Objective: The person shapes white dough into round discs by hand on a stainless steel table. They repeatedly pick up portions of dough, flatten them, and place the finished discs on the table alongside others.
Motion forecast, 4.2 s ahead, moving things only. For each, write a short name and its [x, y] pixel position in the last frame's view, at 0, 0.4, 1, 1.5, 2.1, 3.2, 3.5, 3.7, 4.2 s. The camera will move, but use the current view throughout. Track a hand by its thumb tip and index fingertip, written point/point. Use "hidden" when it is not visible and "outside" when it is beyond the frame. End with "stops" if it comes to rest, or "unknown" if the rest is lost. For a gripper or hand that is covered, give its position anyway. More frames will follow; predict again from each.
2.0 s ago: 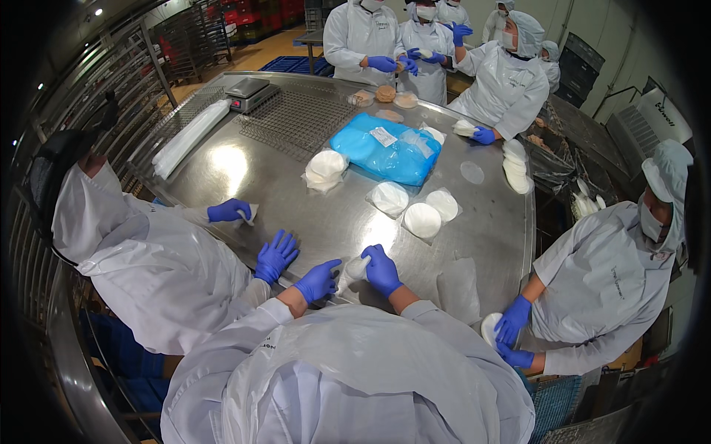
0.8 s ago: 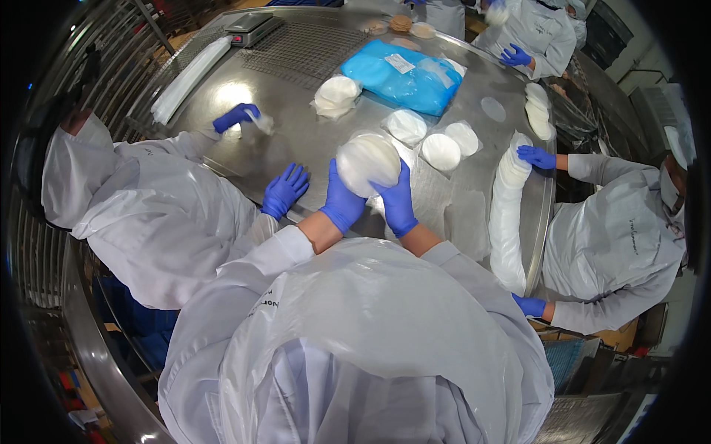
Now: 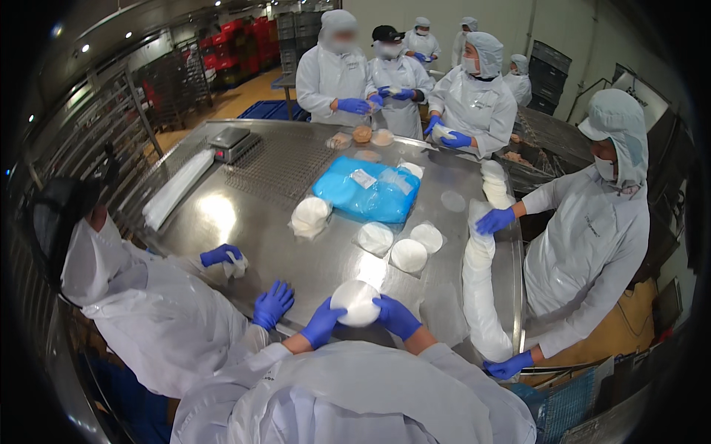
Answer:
thick stack of white discs: [355, 303] [354, 310] [351, 311] [350, 311] [347, 310] [345, 307] [335, 309] [328, 311] [333, 288]
left hand: [346, 310]/[345, 296] [347, 312]/[346, 301] [347, 314]/[348, 304] [320, 298]/[327, 295] [335, 315]/[337, 304] [335, 314]/[338, 302] [315, 308]/[319, 306] [314, 308]/[326, 306] [332, 295]/[330, 285]
right hand: [374, 299]/[365, 295] [368, 309]/[366, 300] [368, 304]/[366, 298] [358, 300]/[354, 300] [362, 303]/[355, 294] [360, 303]/[349, 291] [352, 307]/[343, 306] [340, 304]/[336, 284] [343, 297]/[348, 284]

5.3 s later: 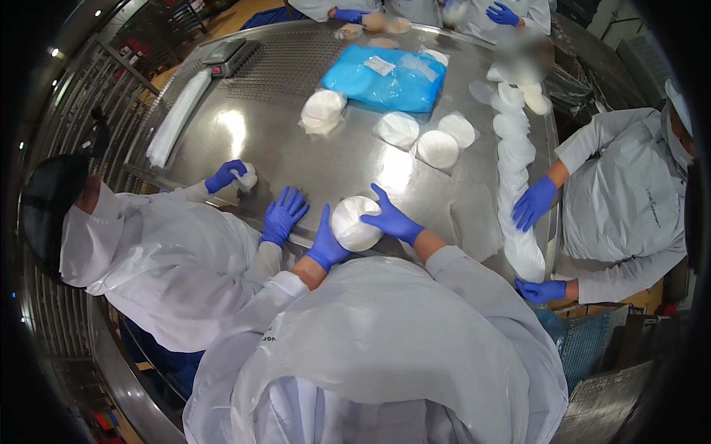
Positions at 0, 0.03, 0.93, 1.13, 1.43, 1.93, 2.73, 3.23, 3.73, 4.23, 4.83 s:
thick stack of white discs: [357, 223] [358, 224] [348, 225] [349, 227] [380, 200] [393, 191] [394, 191] [395, 191] [390, 193] [398, 181] [404, 177]
left hand: [337, 209]/[359, 209] [337, 211]/[358, 210] [340, 225]/[336, 220] [342, 227]/[338, 221] [341, 223]/[340, 217] [338, 224]/[338, 219] [340, 224]/[339, 219] [341, 224]/[342, 219] [341, 223]/[342, 219] [337, 224]/[339, 221] [343, 229]/[342, 219]
right hand: [363, 217]/[373, 187] [363, 217]/[373, 189] [363, 195]/[361, 168] [353, 233]/[340, 212] [416, 170]/[413, 152] [436, 181]/[434, 159] [413, 190]/[406, 166] [404, 187]/[397, 165] [390, 199]/[379, 176] [367, 215]/[352, 195] [362, 228]/[344, 210]

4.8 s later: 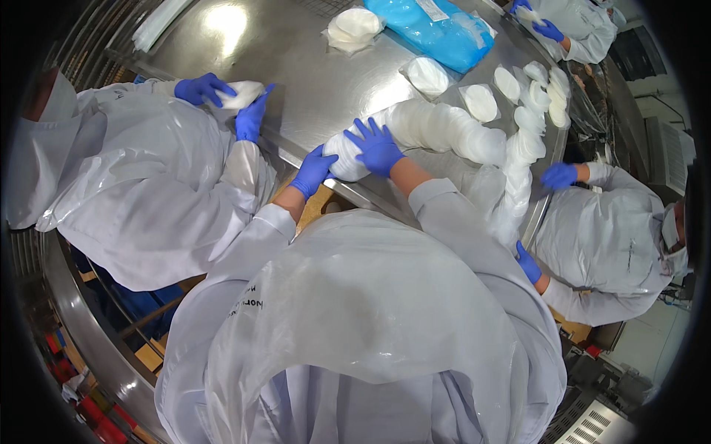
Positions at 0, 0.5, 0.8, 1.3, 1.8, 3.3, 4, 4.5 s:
thick stack of white discs: [417, 125] [417, 127] [407, 129] [372, 129] [373, 116] [486, 122] [487, 150] [487, 150]
stack of white discs: [480, 102] [480, 102] [480, 102] [480, 102] [480, 102] hidden [477, 101] [468, 91]
left hand: [335, 157]/[335, 145] [327, 143]/[335, 146] [343, 132]/[352, 137] [369, 137]/[360, 127] [368, 115]/[367, 105] [361, 118]/[361, 108] [341, 129]/[345, 126] [355, 129]/[359, 126]
right hand: [355, 162]/[343, 137] [353, 168]/[344, 141] [472, 121]/[488, 119] [392, 137]/[410, 113] [384, 117]/[390, 105] [491, 135]/[494, 128] [482, 100]/[494, 102] [476, 87]/[474, 86]

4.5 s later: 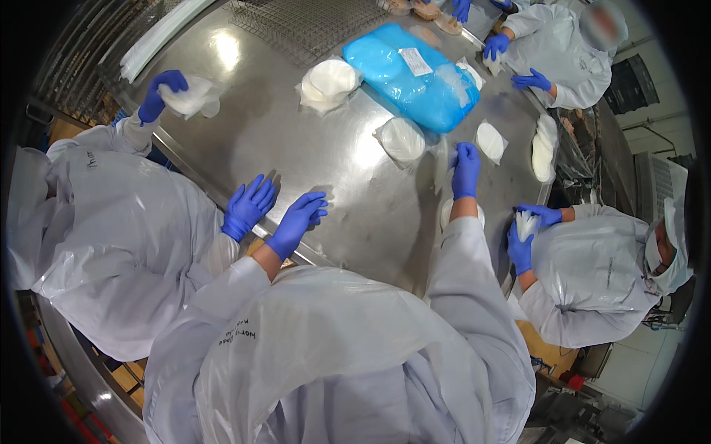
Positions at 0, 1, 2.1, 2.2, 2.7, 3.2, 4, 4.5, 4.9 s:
stack of white discs: [444, 158] [349, 226] [338, 229] [336, 230] [334, 224] [332, 219] [336, 217] [338, 218] [366, 201]
clear plastic bag: [444, 158] [346, 229] [341, 225] [339, 226] [334, 223] [334, 214] [337, 213] [339, 215] [330, 187]
left hand: [320, 200]/[326, 195] [349, 194]/[347, 199] [347, 219]/[339, 219] [347, 218]/[338, 217] [321, 205]/[330, 206] [322, 199]/[338, 182] [321, 209]/[345, 187] [316, 211]/[341, 190] [336, 216]/[352, 196]
right hand: [455, 148]/[454, 147] [367, 204]/[358, 202] [351, 218]/[363, 211] [351, 220]/[362, 213] [382, 222]/[377, 213] [349, 213]/[327, 203] [353, 207]/[358, 197] [356, 213]/[359, 202] [354, 205]/[358, 193]

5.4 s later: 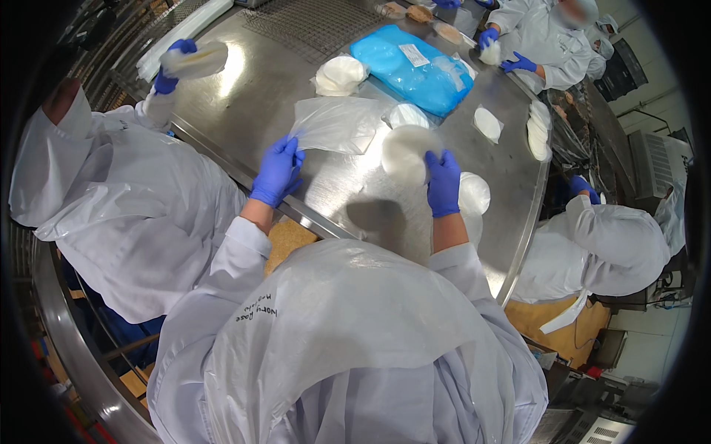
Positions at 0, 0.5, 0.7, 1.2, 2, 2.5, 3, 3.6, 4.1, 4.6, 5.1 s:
stack of white discs: [409, 153] [390, 179] stops
stack of white discs: [408, 117] [408, 117] [408, 117] [396, 120] [339, 196] [336, 203] [320, 201] [327, 197] [343, 195] [348, 178] [384, 154]
clear plastic bag: [337, 124] [359, 171] [318, 159] [350, 219] hidden hidden hidden hidden hidden hidden hidden
clear plastic bag: hidden hidden hidden [396, 123] [339, 197] [337, 202] [327, 201] [331, 196] [344, 189] [346, 181] [348, 141]
left hand: [299, 143]/[307, 148] [349, 154]/[348, 143] [325, 151]/[338, 156] [360, 213]/[370, 219] [347, 172]/[335, 176] [344, 178]/[334, 180] [324, 173]/[316, 175] [338, 176]/[330, 165] [335, 176]/[336, 172] [336, 182]/[353, 166] [312, 158]/[313, 144]
right hand: [426, 156]/[428, 150] [361, 169]/[358, 156] [337, 179]/[332, 162] [389, 121]/[392, 114] [354, 176]/[355, 180] [356, 186]/[351, 190] [350, 201]/[354, 202] [351, 184]/[348, 186] [353, 178]/[361, 179] [355, 182]/[353, 171] [405, 158]/[407, 150]

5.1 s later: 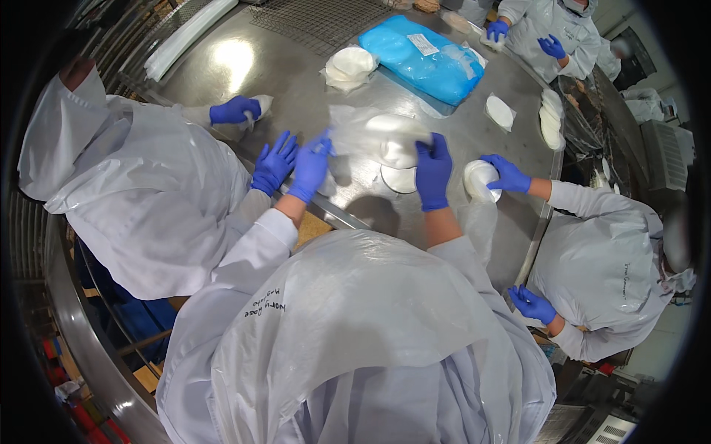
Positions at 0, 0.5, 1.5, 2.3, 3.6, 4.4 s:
stack of white discs: [398, 141] [390, 154] [403, 160] [407, 184] hidden hidden
clear plastic bag: [361, 130] [376, 141] [413, 87] [459, 79] [464, 85] [464, 85]
left hand: [325, 147]/[326, 134] [331, 143]/[328, 126] [384, 140]/[387, 137] [401, 180]/[401, 167] [391, 151]/[396, 142] [374, 155]/[367, 144]
right hand: [418, 144]/[420, 137] [409, 147]/[408, 137] [420, 95]/[419, 86] [454, 108]/[460, 99] [443, 179]/[436, 175] [406, 162]/[400, 156]

